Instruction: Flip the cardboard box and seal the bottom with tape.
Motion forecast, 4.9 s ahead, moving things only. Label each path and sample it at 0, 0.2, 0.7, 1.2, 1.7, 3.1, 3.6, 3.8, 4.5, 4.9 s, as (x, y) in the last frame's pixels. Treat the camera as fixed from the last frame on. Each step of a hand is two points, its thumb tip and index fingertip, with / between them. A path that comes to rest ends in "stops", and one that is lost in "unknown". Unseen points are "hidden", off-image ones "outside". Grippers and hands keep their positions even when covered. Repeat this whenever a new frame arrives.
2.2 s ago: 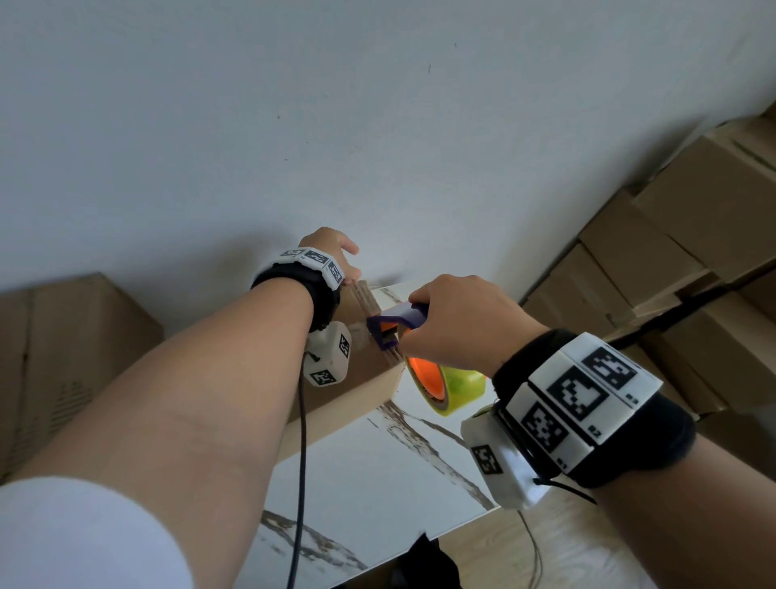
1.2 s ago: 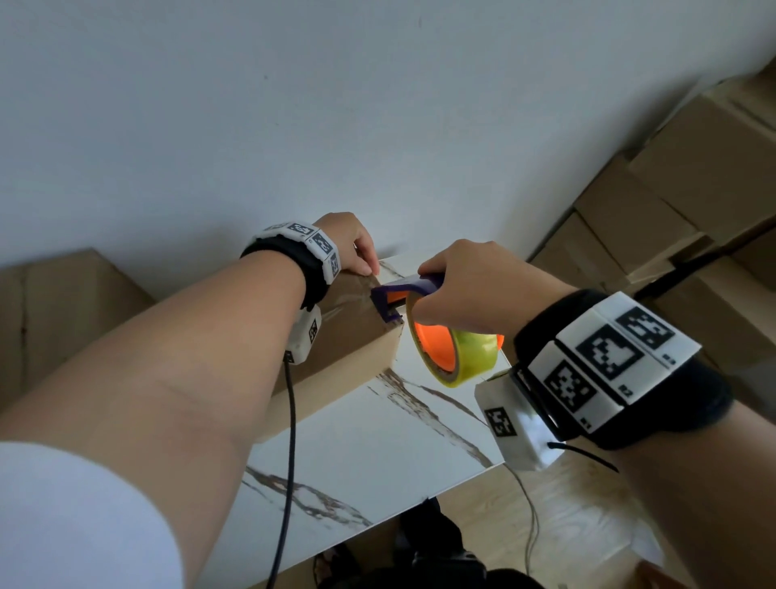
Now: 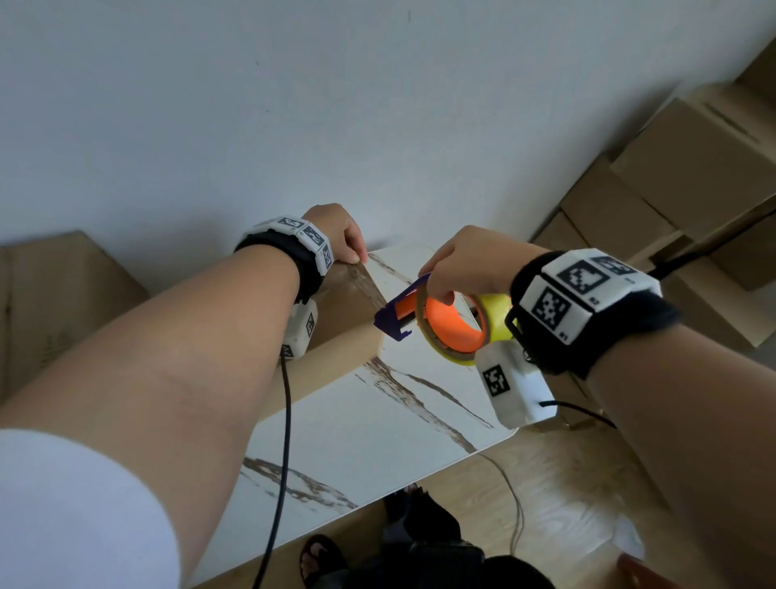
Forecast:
brown cardboard box with clear tape: (330, 334) (328, 335) (335, 333) (300, 373) (304, 383) (301, 309) (322, 291) (346, 265) (360, 252) (360, 252)
purple and orange tape dispenser: (446, 319) (447, 315) (419, 358) (373, 253) (336, 265) (376, 258) (395, 247) (411, 228) (372, 286) (378, 366)
left hand: (355, 258)/(365, 258) (355, 257)/(365, 257) (349, 257)/(358, 257) (297, 269)/(296, 265) (278, 272)/(279, 269) (222, 308)/(199, 311) (237, 283)/(233, 247) (272, 275)/(271, 229) (247, 279)/(239, 263) (223, 327)/(226, 312)
right hand: (443, 297)/(430, 289) (445, 295)/(428, 290) (397, 336)/(405, 333) (382, 243)/(382, 248) (345, 262)/(340, 264) (385, 256)/(394, 260) (406, 245)/(412, 253) (422, 225)/(426, 236) (389, 279)/(382, 282) (383, 363)/(400, 357)

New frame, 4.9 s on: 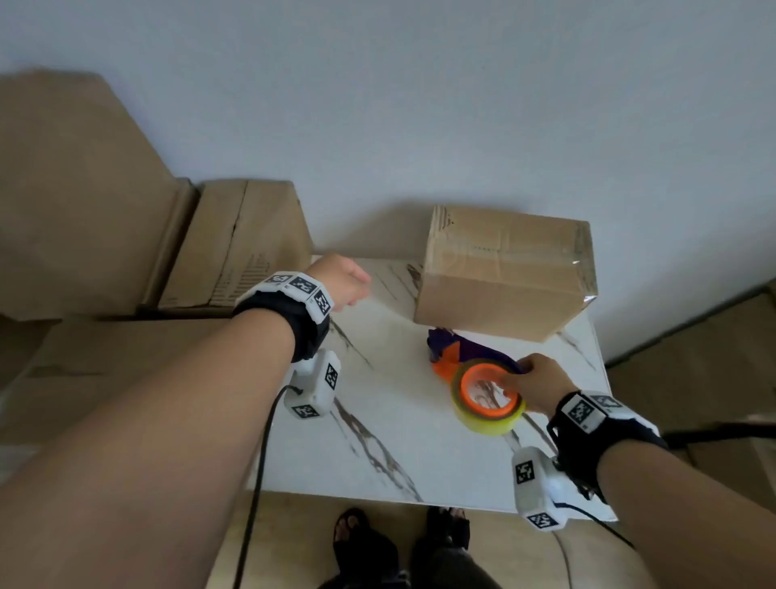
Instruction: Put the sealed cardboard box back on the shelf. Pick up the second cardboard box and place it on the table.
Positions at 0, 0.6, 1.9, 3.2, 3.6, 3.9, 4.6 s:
oblong brown cardboard box: (75, 200) (75, 200) (96, 195) (380, 346) (376, 348) (382, 352) (376, 350)
left hand: (365, 292)/(371, 281) (315, 221)/(326, 217) outside (339, 310)/(307, 267) (359, 301)/(320, 230) (382, 296)/(354, 245) (379, 300)/(354, 252)
right hand: (491, 381)/(512, 382) (438, 309)/(441, 321) outside/(81, 145) (427, 340)/(409, 303) (452, 342)/(448, 349) (487, 348)/(492, 339) (476, 342)/(477, 364)

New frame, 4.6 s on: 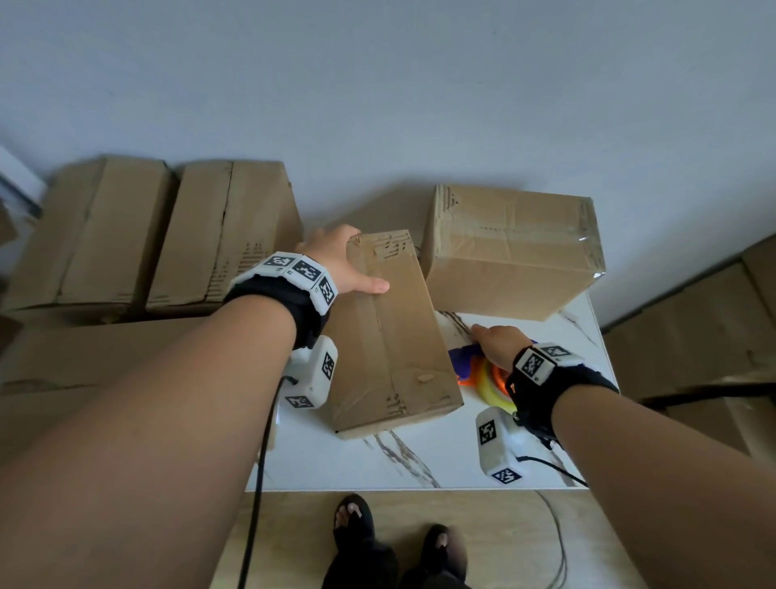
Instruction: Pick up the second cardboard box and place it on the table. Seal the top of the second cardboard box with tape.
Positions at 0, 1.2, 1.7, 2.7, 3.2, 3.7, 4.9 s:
oblong brown cardboard box: (386, 338) (386, 353) stops
purple and orange tape dispenser: (483, 376) (440, 273) (422, 256) (415, 213) (415, 233) (416, 219) (395, 223)
left hand: (388, 286)/(356, 236) (372, 216)/(383, 221) (375, 243)/(394, 214) (365, 185)/(368, 187) (373, 184)/(374, 196) (357, 169)/(372, 190) (335, 180)/(328, 176)
right hand: (485, 323)/(484, 345) (463, 263)/(459, 262) (473, 214)/(434, 214) (449, 232)/(455, 183) (451, 254)/(435, 187) (451, 243)/(443, 185) (395, 216)/(394, 207)

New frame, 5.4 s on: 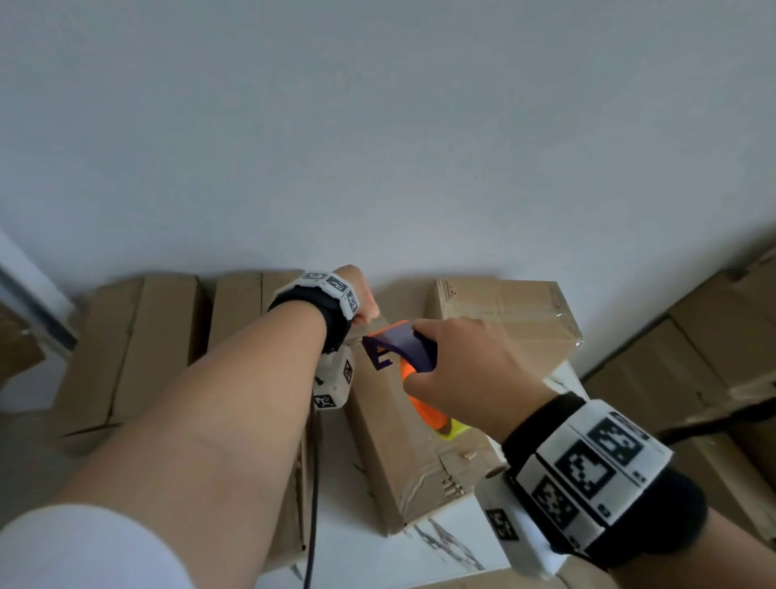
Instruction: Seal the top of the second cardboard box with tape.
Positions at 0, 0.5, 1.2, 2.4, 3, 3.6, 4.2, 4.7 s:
oblong brown cardboard box: (410, 443) (410, 443) (414, 444) (392, 407) (380, 394) (385, 370) (383, 360) (385, 381)
purple and orange tape dispenser: (415, 374) (413, 385) (418, 391) (402, 363) (396, 371) (433, 430) (431, 399) (425, 403)
left hand: (369, 316)/(370, 320) (371, 318)/(372, 318) (379, 332)/(372, 325) (376, 311)/(376, 306) (369, 299)/(368, 296) (372, 301)/(365, 297) (379, 309)/(365, 283) (382, 359)/(383, 288)
right hand: (413, 373)/(424, 370) (406, 378)/(405, 371) (413, 378)/(414, 374) (393, 364)/(400, 352) (376, 335)/(402, 341) (407, 403)/(435, 403) (406, 365)/(433, 365) (402, 374)/(430, 368)

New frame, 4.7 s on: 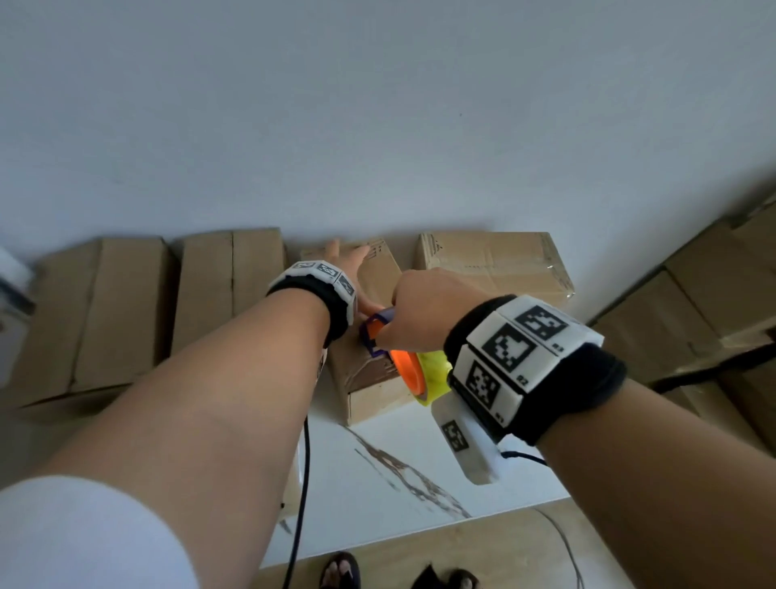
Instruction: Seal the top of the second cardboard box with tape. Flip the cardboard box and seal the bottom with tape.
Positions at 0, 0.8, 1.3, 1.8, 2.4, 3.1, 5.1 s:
oblong brown cardboard box: (369, 340) (365, 325) (383, 329) (383, 331) (393, 328) (457, 396) (451, 431)
purple and orange tape dispenser: (404, 358) (418, 357) (451, 405) (446, 397) (471, 440) (527, 342) (494, 320)
left hand: (365, 318)/(365, 245) (376, 309)/(361, 235) (383, 309)/(360, 235) (385, 309)/(360, 235) (390, 308)/(355, 235) (388, 340)/(351, 342) (395, 295)/(398, 284)
right hand: (380, 329)/(407, 322) (390, 327)/(418, 329) (421, 376)/(432, 369) (417, 361)/(446, 368) (444, 404)/(471, 410) (544, 346)/(542, 352) (518, 325)/(507, 276)

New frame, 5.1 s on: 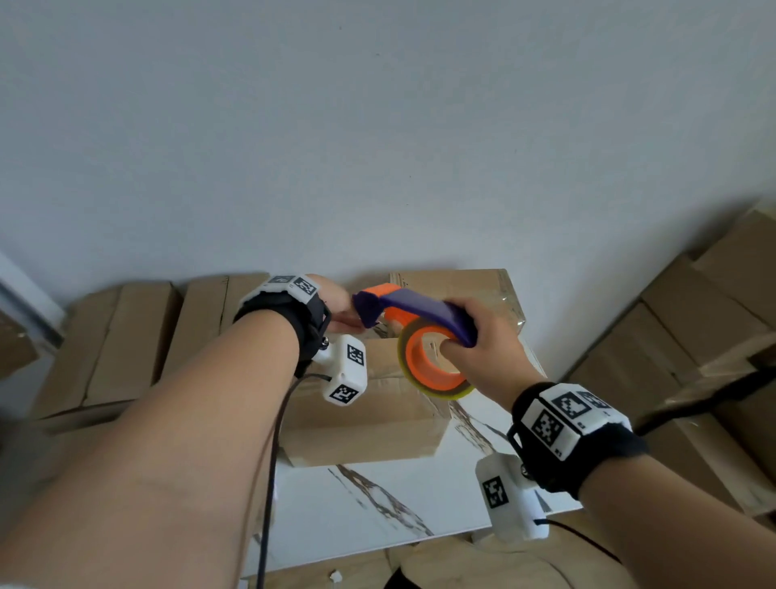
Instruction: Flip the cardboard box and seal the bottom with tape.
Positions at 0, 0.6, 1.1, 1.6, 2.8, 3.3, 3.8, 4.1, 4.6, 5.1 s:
oblong brown cardboard box: (366, 407) (366, 407) (366, 407) (366, 407) (390, 426) (391, 425) (399, 415) (389, 421) (389, 426) (393, 429)
purple and orange tape dispenser: (427, 340) (414, 376) (406, 365) (460, 325) (469, 408) (469, 407) (471, 404) (469, 404) (475, 410) (498, 444)
right hand: (446, 343)/(437, 304) (426, 376)/(427, 358) (425, 360)/(414, 339) (460, 325)/(450, 275) (451, 389)/(454, 386) (447, 383)/(451, 379) (449, 378)/(458, 380) (442, 376)/(457, 379) (451, 377)/(468, 386) (473, 413)/(477, 414)

